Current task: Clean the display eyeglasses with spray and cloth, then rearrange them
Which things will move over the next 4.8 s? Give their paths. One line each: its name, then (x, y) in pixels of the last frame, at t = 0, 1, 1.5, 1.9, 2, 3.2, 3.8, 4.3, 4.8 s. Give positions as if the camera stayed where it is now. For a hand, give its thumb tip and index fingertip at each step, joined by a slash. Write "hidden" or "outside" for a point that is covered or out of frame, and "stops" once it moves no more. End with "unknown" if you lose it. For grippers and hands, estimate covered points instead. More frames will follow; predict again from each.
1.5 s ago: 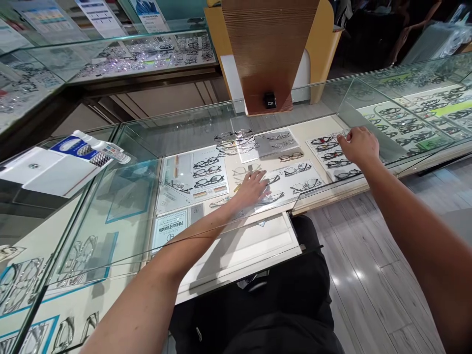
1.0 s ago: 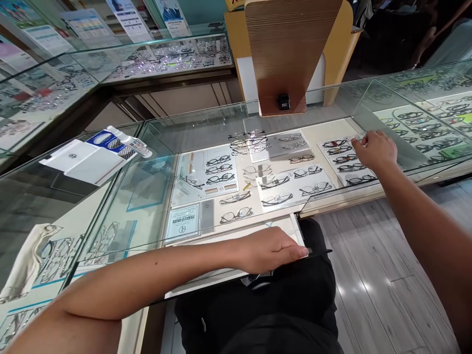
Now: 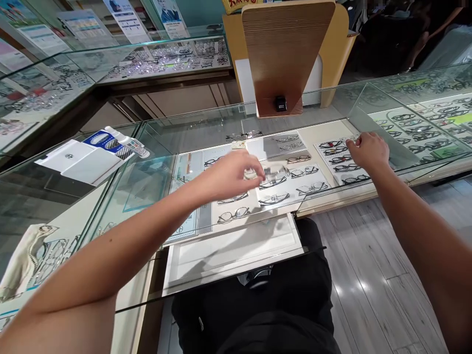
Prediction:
thin metal-frame eyeglasses: (255, 176) (261, 223) (269, 193) (263, 160) (266, 157) (264, 152) stops
left hand: (260, 172)/(260, 176) (266, 212)/(263, 215) (267, 186)/(268, 188) (263, 157)/(265, 160) (267, 160)/(267, 163) (266, 162)/(267, 160) (268, 166)/(268, 169) (269, 168)/(269, 169) (274, 172)/(272, 175)

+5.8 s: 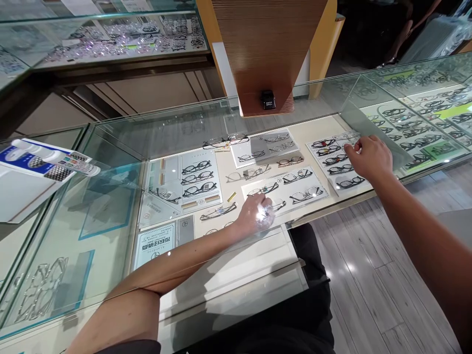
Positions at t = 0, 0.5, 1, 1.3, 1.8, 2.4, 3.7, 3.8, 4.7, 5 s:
dark thin-rimmed eyeglasses: (226, 142) (226, 142) (230, 139) (246, 175) (278, 253) (249, 160) (247, 146) stops
white display case drawer: (230, 277) (230, 277) (230, 277) (230, 277) (230, 277) (230, 277) (230, 277) (230, 277) (222, 280) (222, 272)
right hand: (347, 146)/(356, 153) (347, 146)/(355, 154) (347, 146)/(355, 154) (347, 146)/(355, 154) (348, 146)/(356, 154) (347, 146)/(356, 154) (347, 145)/(356, 153) (347, 145)/(355, 153) (352, 165)/(357, 159) (354, 162)/(369, 153)

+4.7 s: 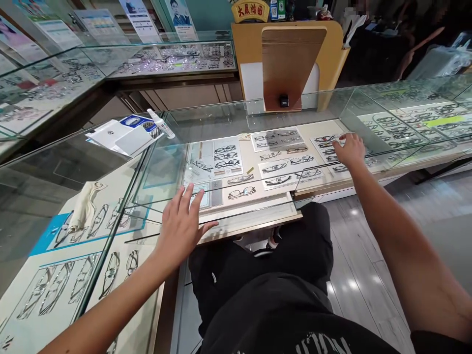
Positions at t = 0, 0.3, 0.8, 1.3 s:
white display case drawer: (240, 218) (239, 215) (244, 204) (244, 204)
left hand: (216, 217)/(204, 192) (217, 209)/(199, 182) (212, 193)/(201, 175) (222, 184)/(200, 177)
right hand: (336, 143)/(342, 140) (338, 141)/(351, 138) (329, 144)/(336, 136) (336, 153)/(336, 141)

